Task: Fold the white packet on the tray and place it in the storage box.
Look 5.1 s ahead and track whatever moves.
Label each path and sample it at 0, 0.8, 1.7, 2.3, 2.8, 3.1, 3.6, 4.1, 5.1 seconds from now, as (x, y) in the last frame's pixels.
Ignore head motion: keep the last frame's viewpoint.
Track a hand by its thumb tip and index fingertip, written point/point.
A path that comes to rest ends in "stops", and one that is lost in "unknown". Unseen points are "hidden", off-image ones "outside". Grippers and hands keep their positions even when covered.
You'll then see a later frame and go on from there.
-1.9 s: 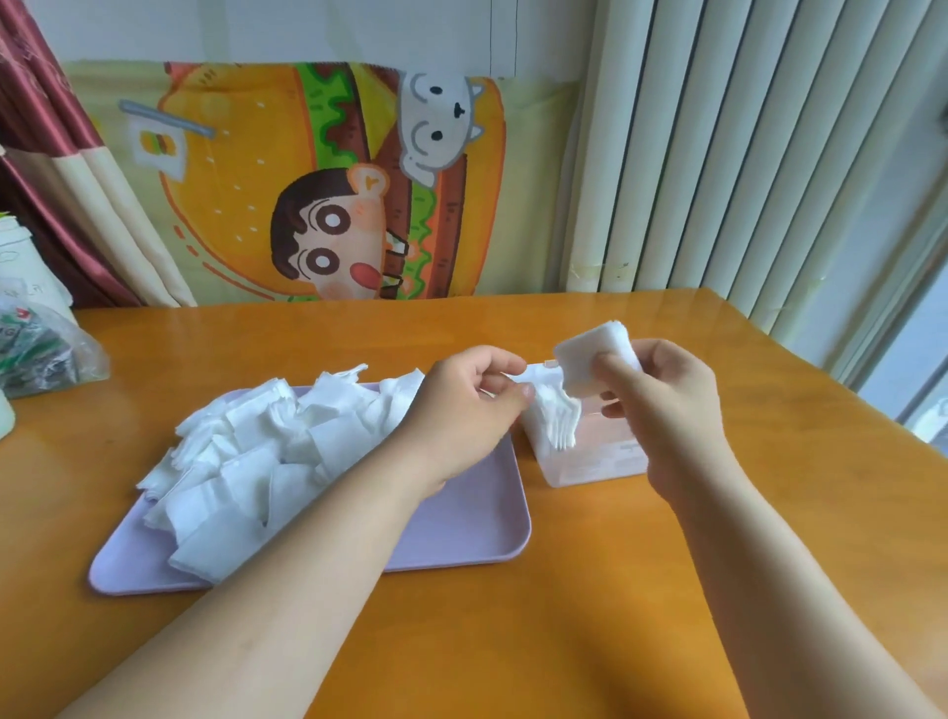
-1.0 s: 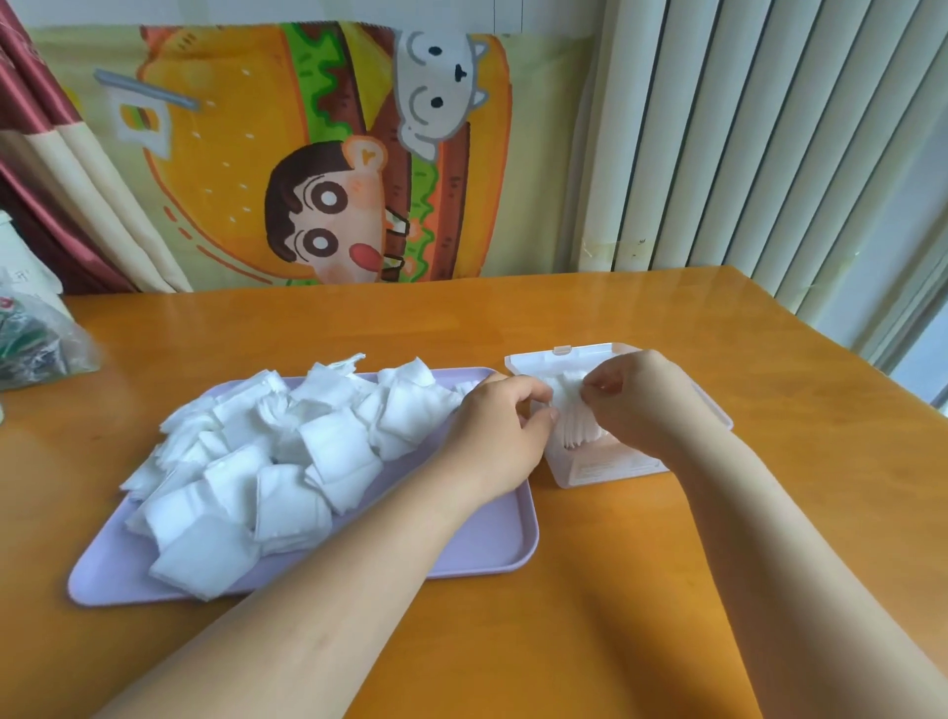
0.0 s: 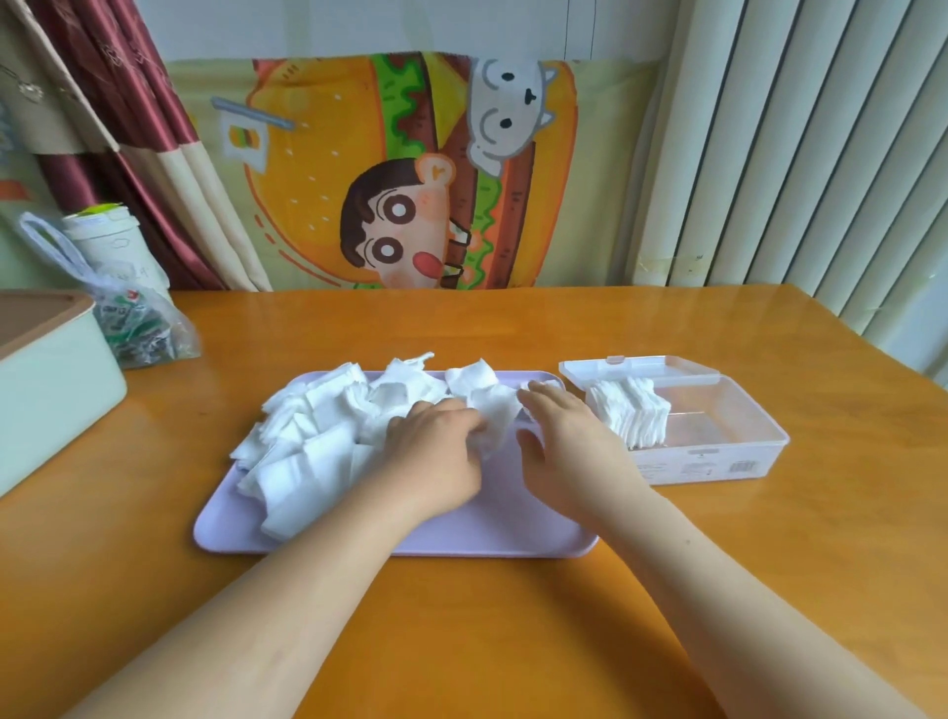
stack of white cotton pads: (495, 414) (505, 429) (474, 435) (529, 462) (528, 466) (521, 468) (524, 444) (525, 467) (522, 470)
left hand: (469, 447)/(480, 436) (474, 436)/(482, 427) (466, 442)/(472, 438) (517, 468)/(517, 435) (508, 466)/(505, 445) (507, 460)/(502, 445) (489, 435)/(487, 419) (513, 462)/(507, 455) (522, 481)/(515, 465)
right hand: (528, 433)/(521, 400) (553, 432)/(544, 402) (528, 497)/(555, 477) (555, 454)/(558, 442) (563, 467)/(551, 446) (555, 462)/(533, 450) (570, 448)/(566, 438) (539, 466)/(533, 445) (565, 484)/(544, 428)

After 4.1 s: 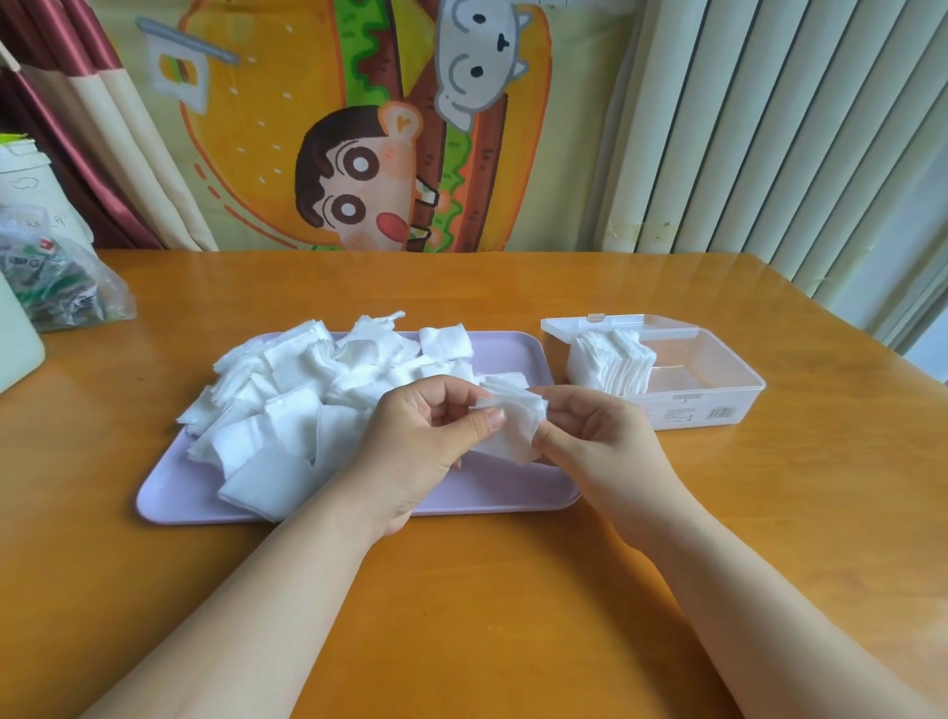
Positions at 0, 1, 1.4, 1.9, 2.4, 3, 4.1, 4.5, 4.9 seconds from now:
stack of white cotton pads: (511, 420) (506, 425) (511, 423) (544, 370) (696, 330) (655, 353) stops
stack of white cotton pads: hidden hidden hidden hidden hidden hidden (471, 406) (465, 385) (476, 395)
left hand: (497, 416)/(490, 409) (506, 436)/(498, 420) (508, 428)/(504, 418) (531, 365)/(539, 355) (606, 340)/(610, 318) (601, 364)/(601, 349) (466, 413)/(468, 359) (448, 362)/(448, 354) (460, 388)/(466, 375)
right hand: (526, 418)/(518, 397) (549, 438)/(527, 382) (540, 432)/(529, 375) (557, 367)/(541, 385) (705, 328)/(716, 346) (683, 359)/(690, 357) (518, 407)/(519, 409) (512, 395)/(504, 357) (504, 402)/(524, 389)

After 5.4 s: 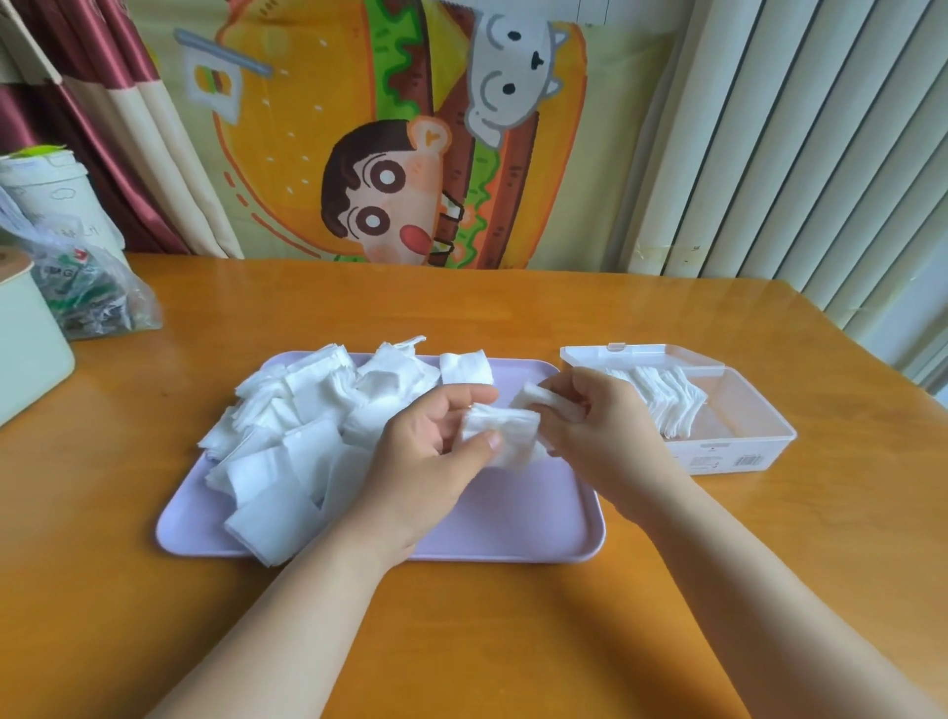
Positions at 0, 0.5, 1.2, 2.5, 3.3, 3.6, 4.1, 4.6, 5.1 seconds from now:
stack of white cotton pads: (510, 430) (535, 458) (525, 458) (524, 474) (584, 433) (585, 434) (557, 445) (534, 471) (530, 470)
left hand: (494, 437)/(496, 396) (512, 465)/(516, 427) (509, 460)/(506, 427) (511, 465)/(517, 454) (536, 429)/(531, 393) (520, 451)/(518, 443) (527, 472)/(529, 454) (522, 475)/(522, 463) (530, 472)/(508, 421)
right hand: (541, 410)/(535, 408) (550, 459)/(546, 429) (550, 468)/(536, 433) (553, 470)/(528, 428) (592, 445)/(593, 419) (594, 444)/(595, 420) (571, 457)/(564, 434) (559, 465)/(549, 436) (535, 479)/(537, 440)

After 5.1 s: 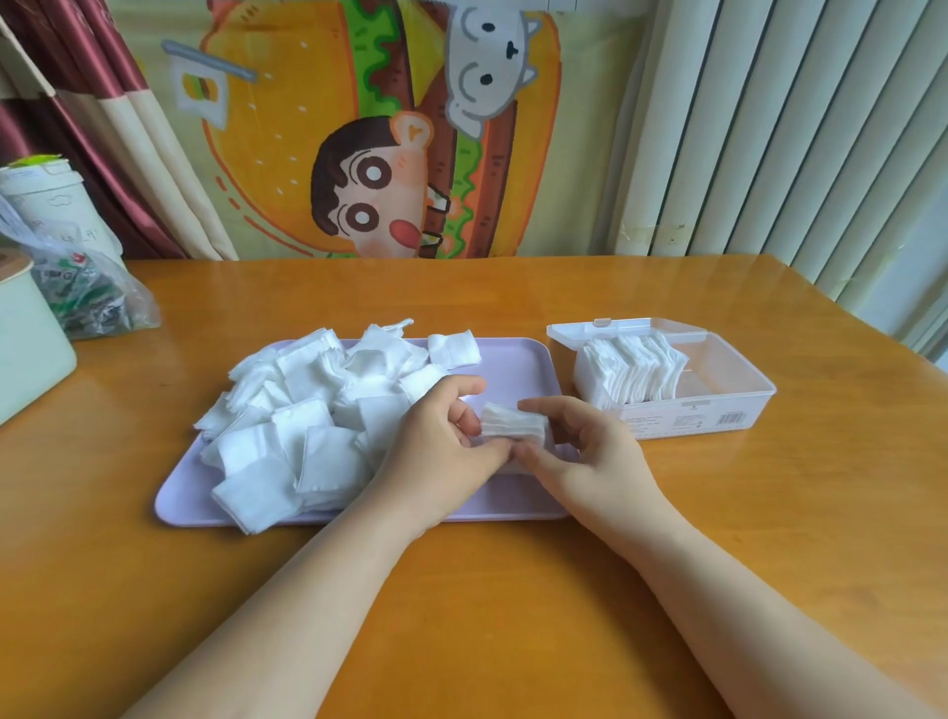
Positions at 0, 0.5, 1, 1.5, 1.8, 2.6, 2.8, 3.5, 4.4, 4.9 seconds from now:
stack of white cotton pads: (512, 433) (514, 432) (639, 308) (708, 342) (691, 357) (687, 362) (686, 364) (686, 364) (686, 364) hidden
stack of white cotton pads: hidden hidden hidden hidden hidden hidden (453, 391) (493, 418) (486, 386) (500, 402)
left hand: (514, 436)/(491, 389) (505, 422)/(508, 414) (602, 317)/(609, 301) (631, 365)/(625, 350) (626, 373)/(617, 358) (489, 378)/(486, 370) (442, 400)/(438, 400) (492, 415)/(497, 401) (460, 381)/(460, 365) (483, 397)/(492, 388)
right hand: (518, 441)/(520, 405) (531, 428)/(527, 385) (640, 313)/(637, 312) (724, 351)/(723, 347) (720, 361)/(718, 360) (628, 324)/(619, 333) (509, 392)/(495, 408) (531, 412)/(527, 419) (524, 394)/(510, 392) (524, 387)/(511, 368)

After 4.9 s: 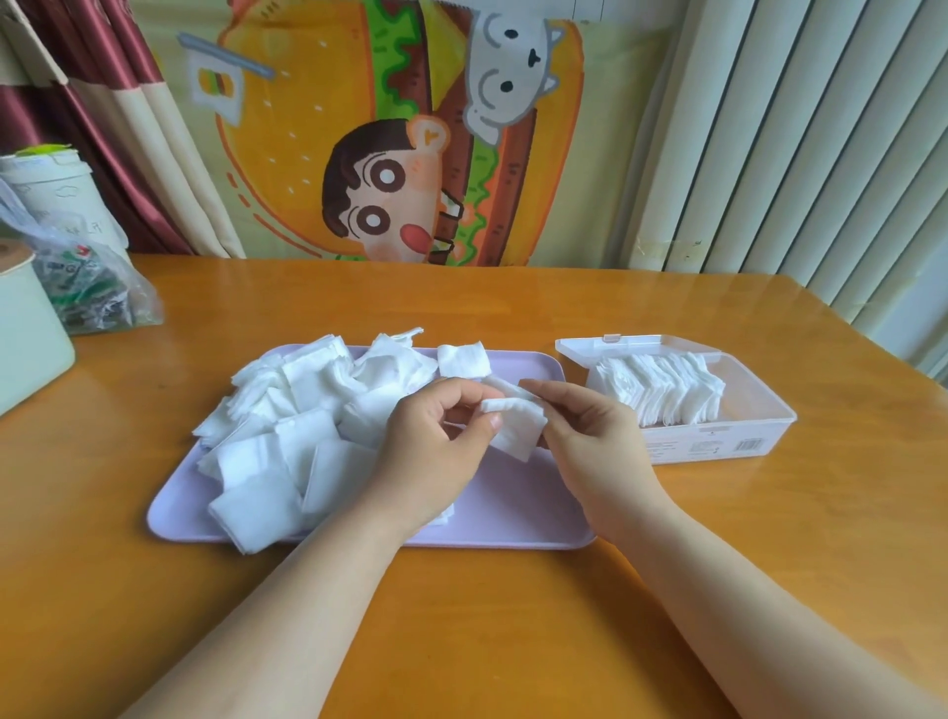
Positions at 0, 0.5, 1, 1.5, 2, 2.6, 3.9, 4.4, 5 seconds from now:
stack of white cotton pads: (512, 421) (503, 422) (504, 424) (498, 434) (512, 419) (504, 408) (502, 405) (497, 403) (493, 422)
left hand: (495, 416)/(505, 407) (490, 408)/(489, 388) (486, 433)/(501, 435) (425, 476)/(444, 423) (467, 431)/(459, 408) (476, 410)/(485, 408) (473, 396)/(483, 392) (451, 386)/(467, 385) (459, 389)/(477, 389)
right hand: (538, 407)/(525, 386) (511, 419)/(511, 401) (534, 436)/(500, 387) (518, 432)/(492, 396) (532, 420)/(521, 378) (515, 409)/(528, 375) (518, 410)/(513, 389) (524, 394)/(526, 389) (514, 427)/(524, 425)

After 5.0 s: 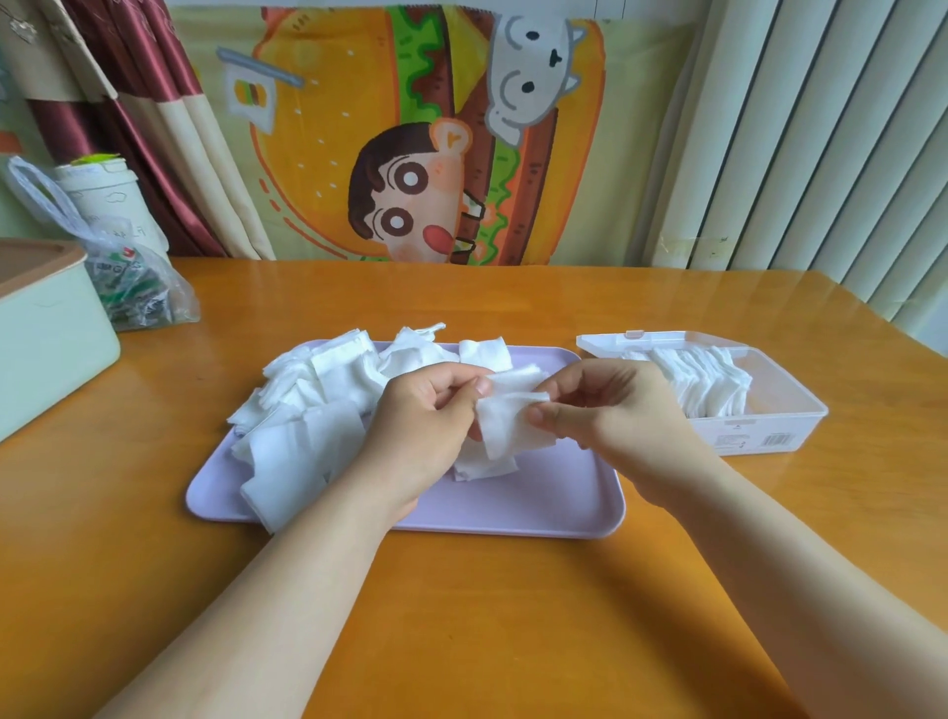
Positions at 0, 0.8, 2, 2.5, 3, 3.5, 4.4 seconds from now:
stack of white cotton pads: (514, 411) (524, 404) (546, 398) (543, 403) (515, 423) (517, 417) (514, 429)
left hand: (480, 379)/(498, 379) (516, 381)/(523, 385) (493, 453)/(481, 438) (477, 392)/(500, 367) (506, 421)/(499, 378) (494, 421)/(492, 381) (507, 429)/(505, 397)
right hand: (534, 416)/(545, 413) (540, 394)/(550, 393) (555, 395)/(563, 391) (551, 398)/(552, 389) (542, 408)/(524, 393) (529, 416)/(532, 393) (522, 423)/(520, 397)

